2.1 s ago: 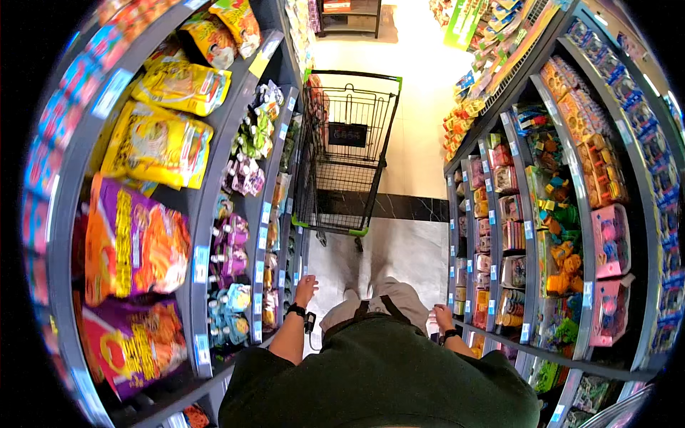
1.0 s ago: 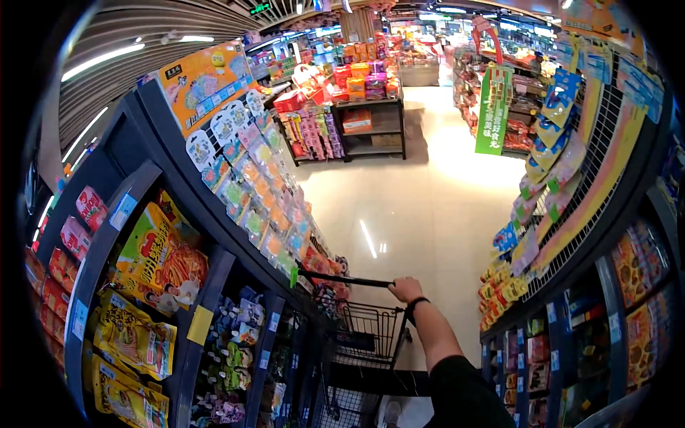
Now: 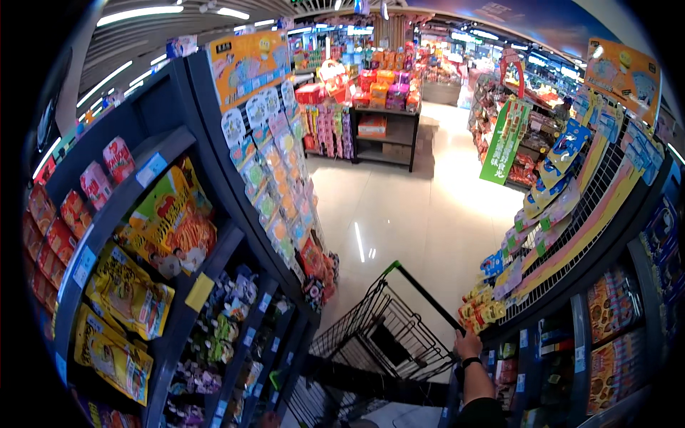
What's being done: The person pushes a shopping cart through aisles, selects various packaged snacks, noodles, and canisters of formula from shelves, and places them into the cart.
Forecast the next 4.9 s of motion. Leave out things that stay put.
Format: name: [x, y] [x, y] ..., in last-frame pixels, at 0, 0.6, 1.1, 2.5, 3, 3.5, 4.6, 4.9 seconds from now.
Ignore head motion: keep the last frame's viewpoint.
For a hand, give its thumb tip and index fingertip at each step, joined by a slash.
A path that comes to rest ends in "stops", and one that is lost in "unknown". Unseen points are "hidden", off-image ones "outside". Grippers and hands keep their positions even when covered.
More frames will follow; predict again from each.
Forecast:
black wire shopping cart with green corners: [364, 358] [373, 355] [388, 346] [405, 286] [407, 264] [416, 232] [434, 173] [440, 161]
left hand: [280, 419]/[277, 417] [291, 395]/[288, 388] [293, 380]/[291, 377] [347, 323]/[340, 316] [349, 290]/[343, 285] [367, 251]/[360, 246] [408, 169]/[406, 170] [417, 158]/[415, 159]
right hand: [457, 331]/[467, 331] [478, 361]/[487, 364] [464, 395]/[479, 399] [432, 351]/[432, 339] [418, 316]/[427, 311] [432, 268]/[440, 273] [440, 174]/[446, 180] [447, 161]/[452, 167]

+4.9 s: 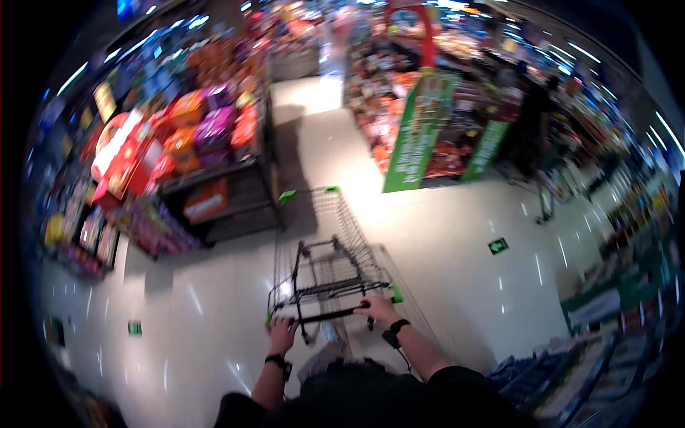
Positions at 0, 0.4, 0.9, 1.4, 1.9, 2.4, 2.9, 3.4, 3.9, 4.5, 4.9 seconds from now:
black wire shopping cart with green corners: [326, 255] [318, 212] [311, 176] [308, 154] [308, 145] [308, 142] [306, 132] [304, 127] stops
red-orange noodle multipack with black logo: [244, 131] [244, 131] [244, 131] [244, 131] [244, 131] [242, 135] [255, 100] [279, 102] [292, 106] [299, 154] [301, 162]
left hand: [297, 325]/[293, 320] [293, 267]/[289, 260] [290, 218]/[286, 211] [293, 181]/[288, 176] [243, 141]/[233, 138] [240, 139]/[236, 145] [252, 104]/[248, 106] [272, 104]/[273, 101] [268, 111]/[265, 105] [283, 150]/[272, 151] [285, 149]/[275, 150]
right hand: [354, 312]/[362, 305] [347, 253]/[357, 247] [338, 206]/[345, 200] [333, 167]/[340, 168] [333, 152]/[339, 152] [330, 150]/[336, 149] [311, 132]/[313, 127] [287, 103]/[287, 101] [299, 102]/[301, 101] [303, 155]/[304, 158] [305, 163]/[305, 164]

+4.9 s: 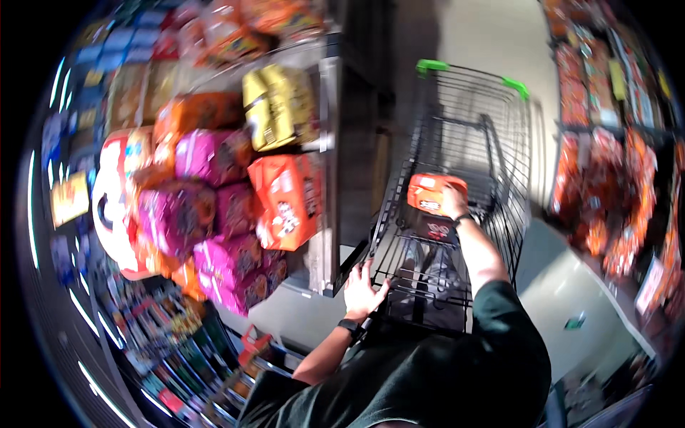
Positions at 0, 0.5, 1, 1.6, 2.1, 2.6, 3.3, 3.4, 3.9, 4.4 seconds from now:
black wire shopping cart with green corners: [455, 193] [455, 193] [442, 221] [451, 212] [458, 206] [463, 192] stops
purple noodle multipack: [228, 262] [228, 262] [228, 262] [228, 264] [233, 321] [331, 365] [427, 292] [449, 245] [438, 159] [445, 170]
left hand: [387, 281]/[369, 260] [391, 271]/[376, 252] [236, 295]/[241, 297] [239, 278]/[246, 281] [215, 327]/[225, 330] [314, 376]/[311, 373] [398, 300]/[386, 278] [396, 284]/[387, 261] [392, 294]/[387, 286] [398, 298]/[393, 289]
right hand: [441, 196]/[441, 193] [427, 238]/[427, 231] [401, 296]/[400, 286] [402, 307]/[405, 293] [399, 319]/[403, 302] [364, 368]/[345, 368] [450, 297]/[458, 291] [458, 249]/[465, 246] [440, 165]/[442, 168] [435, 217]/[436, 209]

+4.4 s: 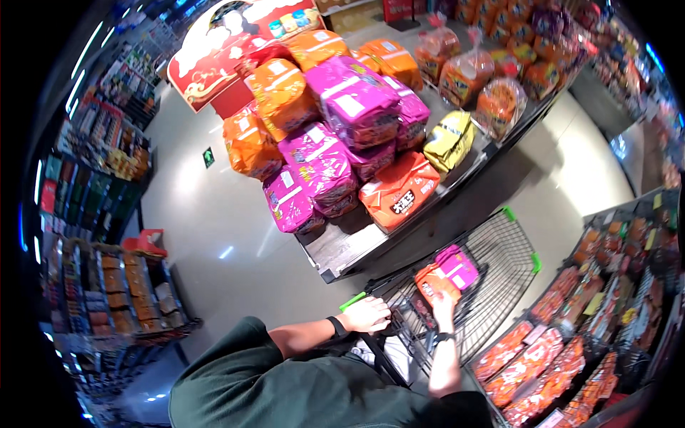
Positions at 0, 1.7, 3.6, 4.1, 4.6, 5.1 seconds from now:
orange noodle multipack: [253, 142] [271, 139] [452, 296] [473, 260] [471, 263] [469, 266]
left hand: [388, 324]/[386, 316] [256, 129]/[254, 140] [377, 310]/[382, 285] [363, 310]/[363, 289] [360, 316]/[361, 294] [332, 328]/[334, 311]
right hand: [434, 295]/[437, 291] [407, 374]/[414, 369] [458, 307]/[461, 302] [473, 267]/[474, 264] [469, 273]/[472, 267] [386, 336]/[389, 330]

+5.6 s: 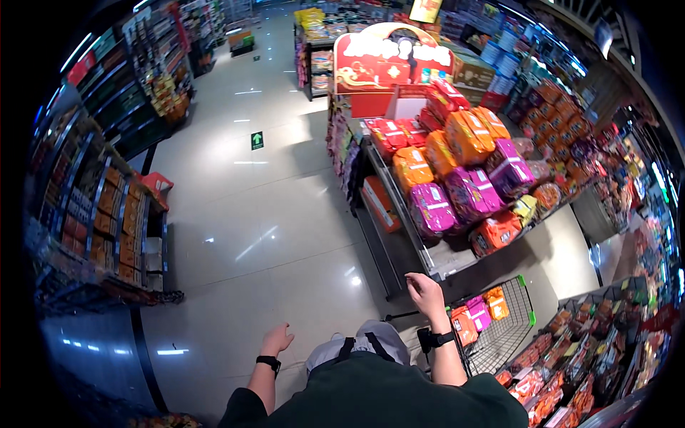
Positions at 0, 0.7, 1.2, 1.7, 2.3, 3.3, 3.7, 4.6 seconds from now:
black wire shopping cart with green corners: [487, 321] [487, 321] [487, 321] [487, 321] [487, 321] [487, 321] [487, 321] [475, 327]
red noodle multipack: [447, 101] [447, 101] [447, 101] [448, 105] [421, 69] [419, 295] [476, 359] [498, 345]
left hand: [293, 336]/[287, 327] [308, 271]/[303, 265] [309, 213]/[305, 209] [312, 166]/[313, 165] [350, 150]/[358, 146] [387, 281]/[404, 285] [456, 347]/[462, 346] [428, 354]/[429, 343]
right hand: [410, 282]/[409, 275] [376, 172]/[375, 166] [412, 107]/[421, 93] [445, 108]/[459, 102] [441, 78]/[444, 76] [423, 299]/[427, 303] [488, 371]/[488, 372] [502, 350]/[499, 353]

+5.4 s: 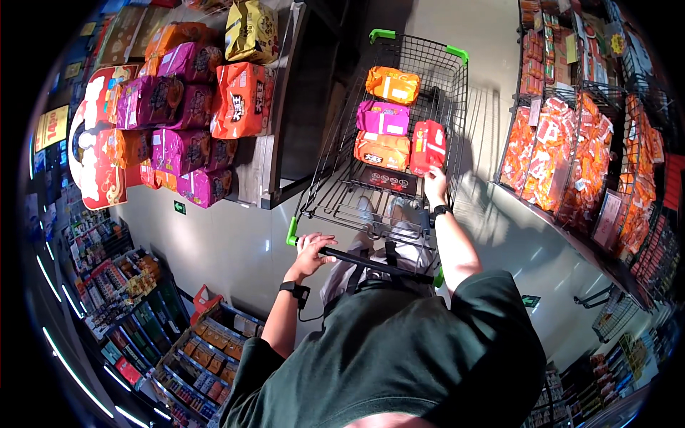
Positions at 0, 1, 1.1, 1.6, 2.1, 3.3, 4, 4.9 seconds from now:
black wire shopping cart with green corners: [396, 144] [413, 78] [414, 73] [435, 31] [437, 4] outside outside outside
red noodle multipack: [428, 148] [434, 89] [434, 89] [434, 89] [434, 89] [434, 89] [434, 89] hidden
left hand: [336, 263]/[335, 243] [368, 181]/[366, 163] [373, 171]/[369, 154] [400, 94]/[397, 81] [405, 28]/[395, 26] outside outside outside
right hand: [427, 171]/[428, 166] [494, 149]/[496, 141] [488, 151]/[494, 141] [507, 107]/[523, 102] [508, 59]/[515, 60] outside outside outside

